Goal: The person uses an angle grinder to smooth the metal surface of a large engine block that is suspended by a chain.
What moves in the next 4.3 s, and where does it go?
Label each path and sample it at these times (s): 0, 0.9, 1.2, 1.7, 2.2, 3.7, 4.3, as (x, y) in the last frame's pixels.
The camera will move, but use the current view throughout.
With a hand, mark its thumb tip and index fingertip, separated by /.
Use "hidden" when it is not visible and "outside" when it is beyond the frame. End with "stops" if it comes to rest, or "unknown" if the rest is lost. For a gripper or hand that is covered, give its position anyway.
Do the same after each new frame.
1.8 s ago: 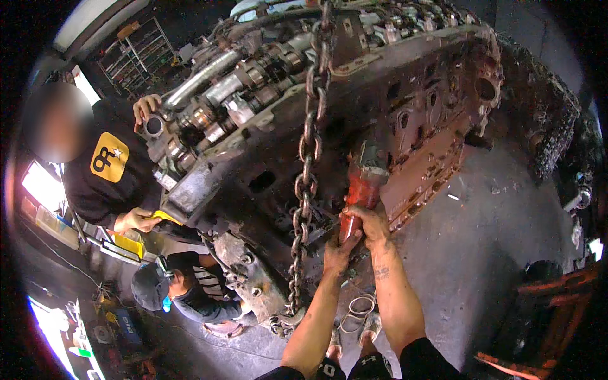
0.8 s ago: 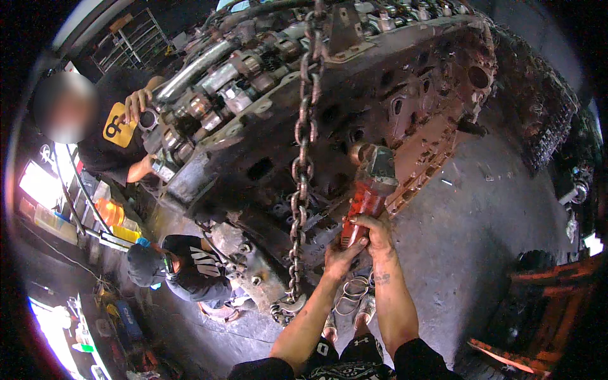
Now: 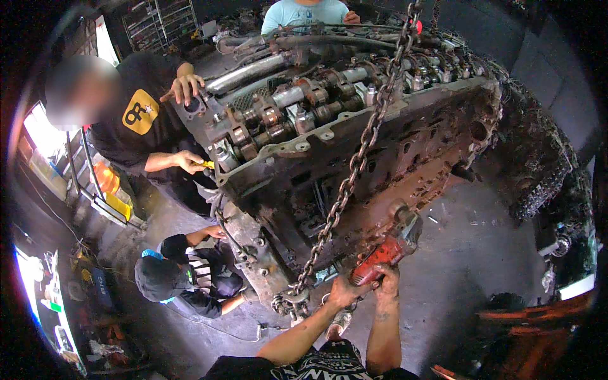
red angle grinder: (387, 250) (421, 296) (428, 303) (429, 330) (432, 358) (397, 331) (362, 284)
left hand: (375, 284)/(361, 270) (393, 336)/(384, 303) (395, 346)/(389, 308) (385, 352)/(385, 331) (366, 368)/(370, 353) (378, 372)/(382, 338) (365, 323)/(353, 308)
right hand: (378, 269)/(379, 254) (389, 325)/(409, 293) (390, 336)/(423, 295) (396, 363)/(422, 303) outside/(437, 338) (375, 358)/(387, 327) (355, 308)/(352, 284)

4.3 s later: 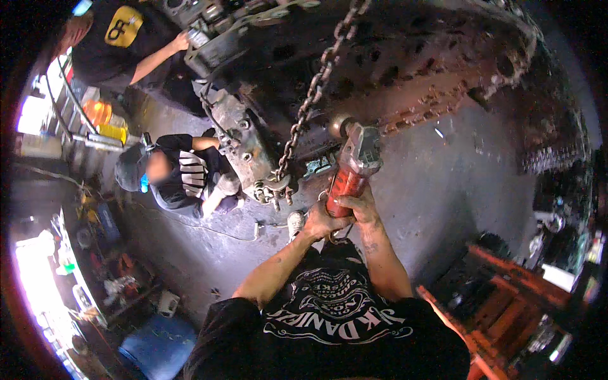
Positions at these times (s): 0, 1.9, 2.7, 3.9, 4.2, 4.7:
red angle grinder: (351, 176) (369, 181) (352, 221) (347, 227) (347, 229) (355, 228)
left hand: (351, 221)/(341, 202) (362, 224)/(350, 203) (328, 223)/(330, 214) (331, 215)/(334, 207) (331, 217)/(334, 211) (338, 216)/(341, 221)
right hand: (340, 201)/(340, 174) (364, 198)/(366, 175) (350, 239)/(352, 207) (352, 246)/(355, 209) (353, 246)/(358, 210) (355, 247)/(362, 213)

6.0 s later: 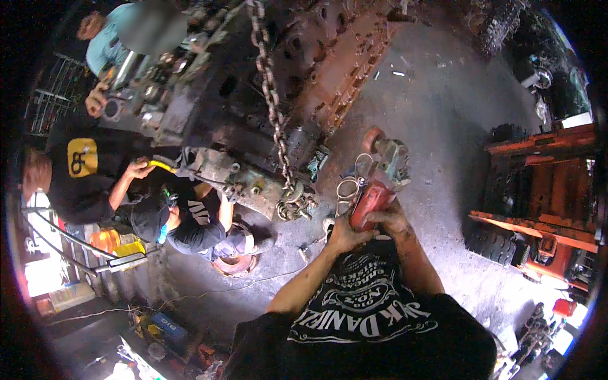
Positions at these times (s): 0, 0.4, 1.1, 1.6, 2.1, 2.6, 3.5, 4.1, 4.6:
red angle grinder: (378, 187) (352, 180) (322, 134) (334, 116) (336, 135) (331, 110) (332, 102) (342, 82) (336, 80)
left hand: (375, 234)/(364, 210) (359, 215)/(352, 207) (333, 165)/(335, 159) (342, 143)/(344, 142) (350, 160)/(346, 154) (347, 132)/(351, 132) (355, 115)/(363, 121) (358, 88)/(368, 95) (347, 84)/(361, 87)
right hand: (369, 218)/(367, 189) (348, 196)/(345, 178) (321, 150)/(321, 133) (329, 132)/(331, 116) (335, 151)/(333, 133) (332, 126)/(330, 112) (338, 114)/(337, 110) (341, 86)/(342, 89) (332, 86)/(334, 84)

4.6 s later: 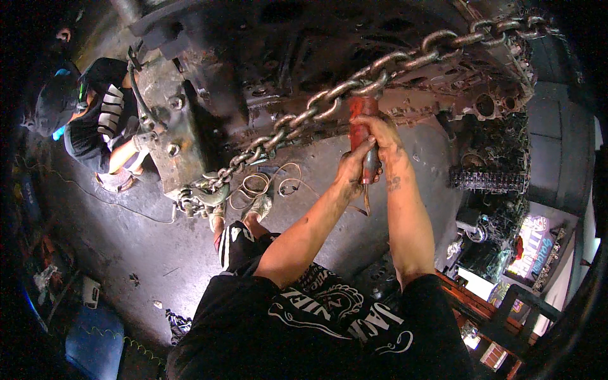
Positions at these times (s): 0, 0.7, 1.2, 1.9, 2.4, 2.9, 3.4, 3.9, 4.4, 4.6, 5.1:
red angle grinder: (364, 122) (379, 164) (388, 122) (381, 130) (391, 200) (405, 128) (397, 101) (402, 114) (424, 139) (418, 118) (420, 108)
left hand: (372, 140)/(376, 152) (374, 198)/(366, 197) (391, 139)/(388, 151) (389, 157)/(384, 166) (374, 235)/(365, 219) (405, 160)/(392, 170) (405, 115)/(398, 134) (413, 147)/(399, 153) (425, 174)/(410, 165) (429, 146)/(417, 149) (426, 127)/(420, 139)
right hand: (355, 122)/(356, 120) (370, 179)/(365, 164) (381, 119)/(375, 121) (380, 138)/(376, 132) (376, 214)/(384, 196) (395, 136)/(392, 132) (391, 101)/(387, 102) (394, 123)/(391, 121) (414, 148)/(413, 141) (415, 125)/(412, 123) (412, 109)/(409, 109)

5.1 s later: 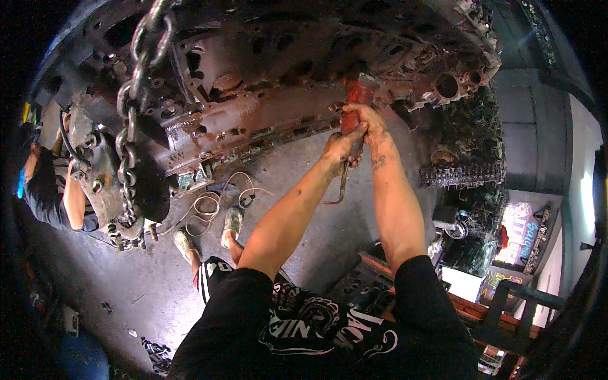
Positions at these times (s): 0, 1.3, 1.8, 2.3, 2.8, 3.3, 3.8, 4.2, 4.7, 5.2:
red angle grinder: (355, 104) (370, 98) (373, 106) (394, 110) (384, 96) (376, 121) (289, 261) (284, 283) (352, 259) (397, 199)
left hand: (363, 125)/(359, 140) (381, 119)/(374, 129) (385, 137)/(369, 137) (403, 138)/(389, 137) (398, 113)/(384, 119) (377, 151)/(358, 140) (290, 301)/(268, 273) (292, 299)/(277, 279) (368, 265)/(353, 243) (403, 199)/(390, 189)
right hand: (347, 107)/(346, 108) (365, 101)/(362, 103) (370, 113)/(364, 112) (389, 116)/(385, 113) (383, 99)/(378, 97) (373, 133)/(365, 125) (289, 282)/(290, 259) (286, 308)/(290, 285) (352, 283)/(355, 258) (401, 218)/(398, 192)

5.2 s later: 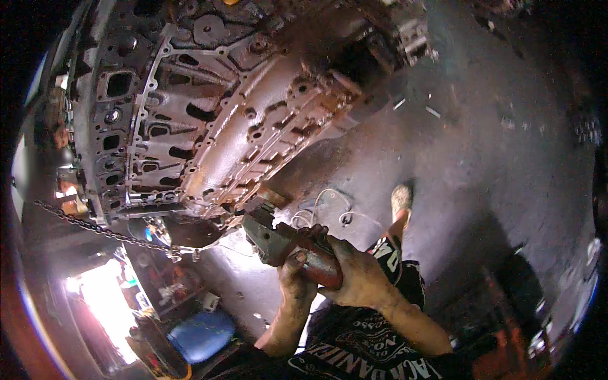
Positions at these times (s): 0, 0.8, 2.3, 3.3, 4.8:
red angle grinder: (295, 252) (456, 110) (357, 17) (337, 38) (381, 47)
left hand: (302, 254)/(312, 229) (492, 102)/(446, 95) (364, 3)/(364, 14) (326, 22)/(321, 36) (377, 30)/(370, 39)
right hand: (324, 283)/(333, 233) (524, 170)/(479, 95) (408, 24)/(389, 13) (384, 38)/(344, 31) (438, 51)/(390, 40)

